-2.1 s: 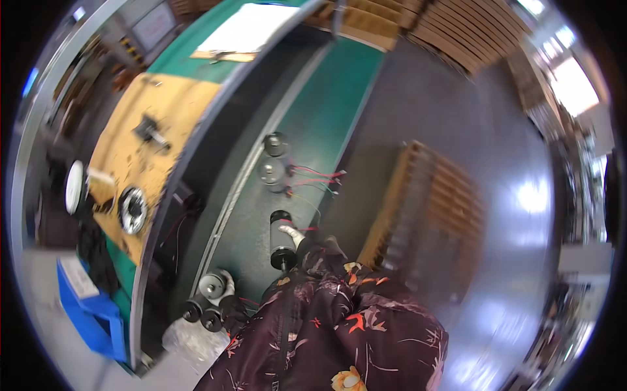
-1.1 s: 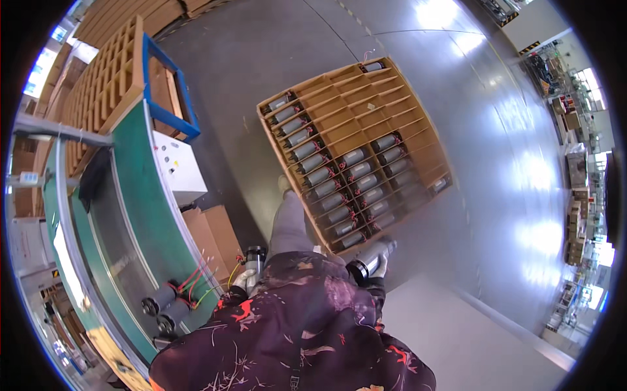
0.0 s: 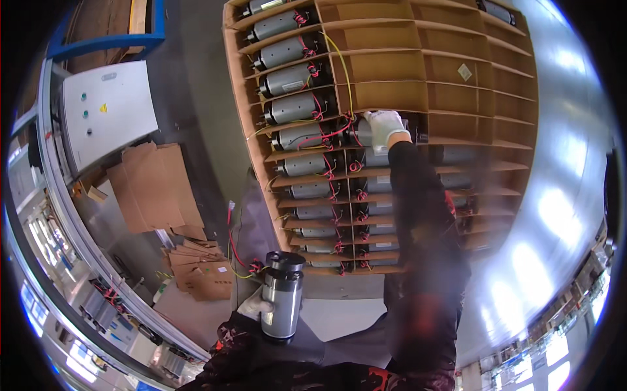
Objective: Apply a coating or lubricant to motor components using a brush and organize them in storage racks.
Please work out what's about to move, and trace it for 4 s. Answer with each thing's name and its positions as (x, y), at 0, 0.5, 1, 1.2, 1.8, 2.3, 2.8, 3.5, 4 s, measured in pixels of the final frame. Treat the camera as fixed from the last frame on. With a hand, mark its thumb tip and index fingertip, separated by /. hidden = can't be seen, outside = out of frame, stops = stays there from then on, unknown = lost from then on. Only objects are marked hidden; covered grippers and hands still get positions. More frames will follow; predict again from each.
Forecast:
grey cylindrical motor with wires: (281, 298) (400, 187) (463, 130) (465, 128) (458, 125) stops
left hand: (271, 310)/(297, 285) (399, 199)/(395, 172) (468, 135)/(461, 120) (476, 118)/(470, 114) (432, 139)/(426, 131) (315, 233)/(309, 219) (345, 177)/(344, 140) (349, 157)/(356, 141) (354, 155)/(360, 138)
right hand: (377, 140)/(370, 117) (394, 213)/(399, 205) (389, 259)/(389, 254) (397, 257)/(399, 252) (443, 149)/(444, 141) (429, 146)/(436, 134) (377, 136)/(380, 137) (361, 163)/(371, 141) (371, 213)/(380, 196)

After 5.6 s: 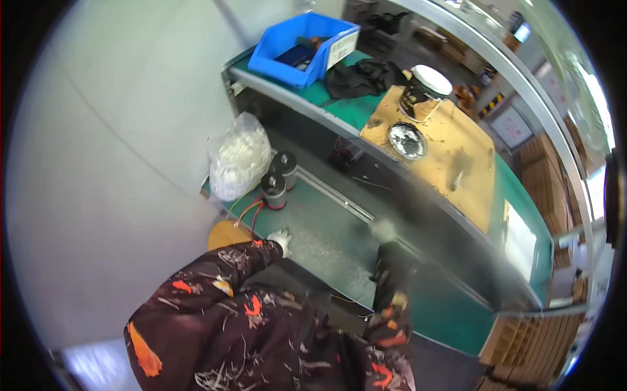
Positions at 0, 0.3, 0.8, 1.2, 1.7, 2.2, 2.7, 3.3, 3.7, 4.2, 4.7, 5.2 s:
grey cylindrical motor with wires: hidden hidden hidden (359, 228) (362, 223) (353, 228) (353, 228) (353, 228) (352, 228) (327, 189) (327, 182) (327, 182)
grey cylindrical motor with wires: hidden (405, 274) (405, 274) (405, 274) (405, 274) (405, 274) (405, 274) (405, 274) (405, 274) (405, 274) (405, 274) (389, 250)
thin black brush: (458, 180) (458, 180) (458, 180) (458, 180) (458, 180) (450, 158) (439, 133) (382, 209) (420, 228) (431, 271) (470, 300) hidden
left hand: (303, 251)/(307, 232) (291, 257)/(292, 240) (341, 224)/(333, 218) (365, 242)/(363, 222) (362, 237)/(366, 216) (320, 238)/(317, 227) (265, 296)/(261, 299) (271, 289)/(265, 291) (353, 243)/(351, 213) (332, 197)/(330, 172) (394, 264)/(403, 242) (389, 264)/(392, 233)
right hand: (391, 224)/(395, 222) (404, 216)/(410, 214) (386, 206)/(390, 210) (324, 248)/(333, 246) (418, 232)/(423, 219) (478, 154)/(482, 151) (446, 131)/(451, 131) (391, 204)/(393, 203) (434, 224)/(431, 225) (449, 270)/(445, 268) (476, 298)/(470, 297) (466, 280)/(458, 280)

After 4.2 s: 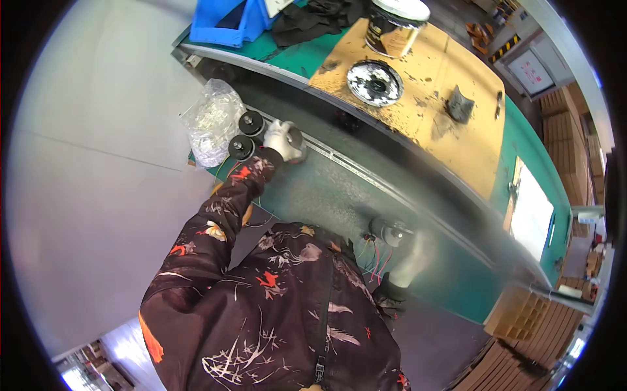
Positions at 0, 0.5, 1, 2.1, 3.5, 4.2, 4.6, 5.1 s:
grey cylindrical motor with wires: (387, 232) (387, 232) (365, 203) (336, 179) stops
thin black brush: (404, 232) (452, 267) hidden (347, 160) (367, 161) (354, 186) (357, 188) (361, 190)
left hand: (299, 151)/(294, 126) (370, 220)/(379, 195) (367, 218)/(369, 184) (260, 256)/(254, 259) (265, 248)/(261, 249) (265, 252)/(261, 253) (260, 242)/(257, 243) (295, 208)/(286, 189)
right hand: (424, 232)/(421, 228) (458, 266)/(453, 262) (445, 244)/(437, 242) (345, 155)/(350, 156) (377, 154)/(381, 152) (351, 184)/(356, 183) unknown

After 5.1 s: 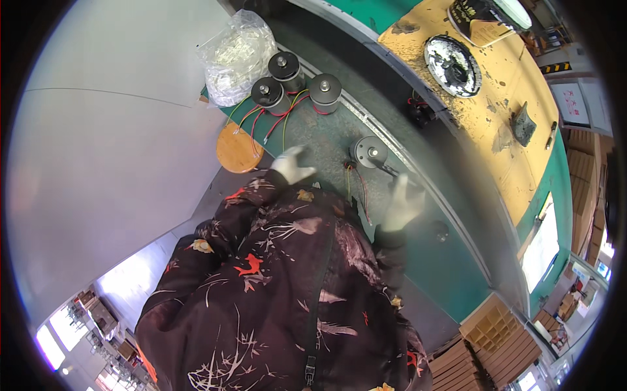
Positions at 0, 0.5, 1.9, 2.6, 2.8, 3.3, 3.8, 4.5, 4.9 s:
grey cylindrical motor with wires: (369, 152) (343, 142) (308, 123) stops
grey cylindrical motor with wires: (420, 112) (420, 112) hidden (398, 159) (391, 174) (373, 181) stops
thin black brush: (394, 173) (421, 215) (418, 250) (414, 245) (419, 236) (456, 171) (490, 71) (397, 163) (395, 164)
left hand: (312, 171)/(305, 147) (348, 155)/(339, 120) (421, 145)/(418, 135) (399, 169)/(398, 145) (389, 184)/(395, 152) (341, 179)/(344, 162) (298, 182)/(294, 180) (295, 182)/(289, 181) (292, 183)/(285, 181)
right hand: (404, 175)/(405, 174) (436, 223)/(428, 220) (429, 261)/(421, 257) (427, 256)/(417, 253) (433, 248)/(424, 244) (506, 155)/(505, 151) (492, 66)/(495, 70) (395, 158)/(399, 160) (394, 160)/(398, 162)

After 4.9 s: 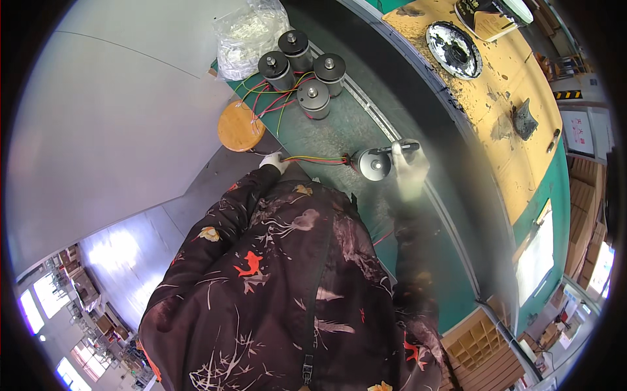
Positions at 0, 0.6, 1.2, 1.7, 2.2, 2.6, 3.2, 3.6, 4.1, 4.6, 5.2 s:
grey cylindrical motor with wires: (371, 164) (371, 164) (371, 164) (371, 164) (371, 164) (371, 164) (371, 164) (371, 164) (371, 164) (371, 164) (358, 113)
thin black brush: (395, 149) (404, 145) (479, 59) (400, 150) (399, 153) (441, 132) (501, 88) (413, 175) (407, 181) (432, 201) (436, 233)
left hand: (289, 162)/(283, 160) (288, 165)/(279, 162) (289, 166)/(280, 162) (287, 167)/(279, 164) (287, 167)/(277, 163) (287, 166)/(277, 163) (266, 188)/(260, 189) (261, 201)/(256, 204) (260, 200)/(254, 202) (342, 173)/(341, 140) (357, 132)/(361, 99)
right hand: (395, 143)/(399, 147) (407, 140)/(412, 139) (501, 69)/(505, 71) (404, 146)/(407, 147) (401, 149)/(403, 151) (450, 125)/(454, 122) (503, 86)/(504, 87) (417, 170)/(421, 172) (411, 177)/(413, 179) (445, 201)/(440, 200) (449, 239)/(441, 237)

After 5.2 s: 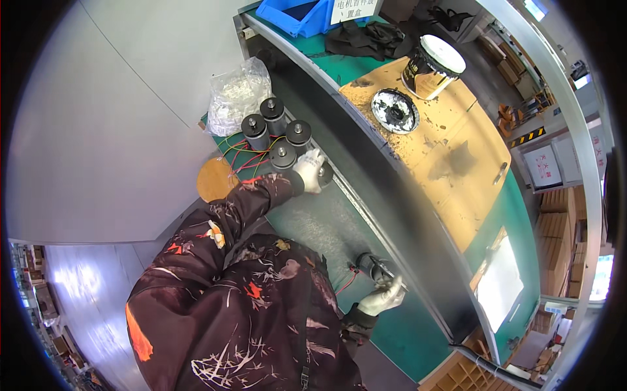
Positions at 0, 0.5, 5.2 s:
grey cylindrical motor with wires: (320, 173) (324, 157) (324, 157)
thin black brush: (389, 273) (436, 118) (394, 295)
left hand: (319, 189)/(324, 161) (292, 205)/(292, 182) unknown
right hand: (402, 276)/(394, 276) (445, 116)/(447, 117) (398, 296)/(400, 297)

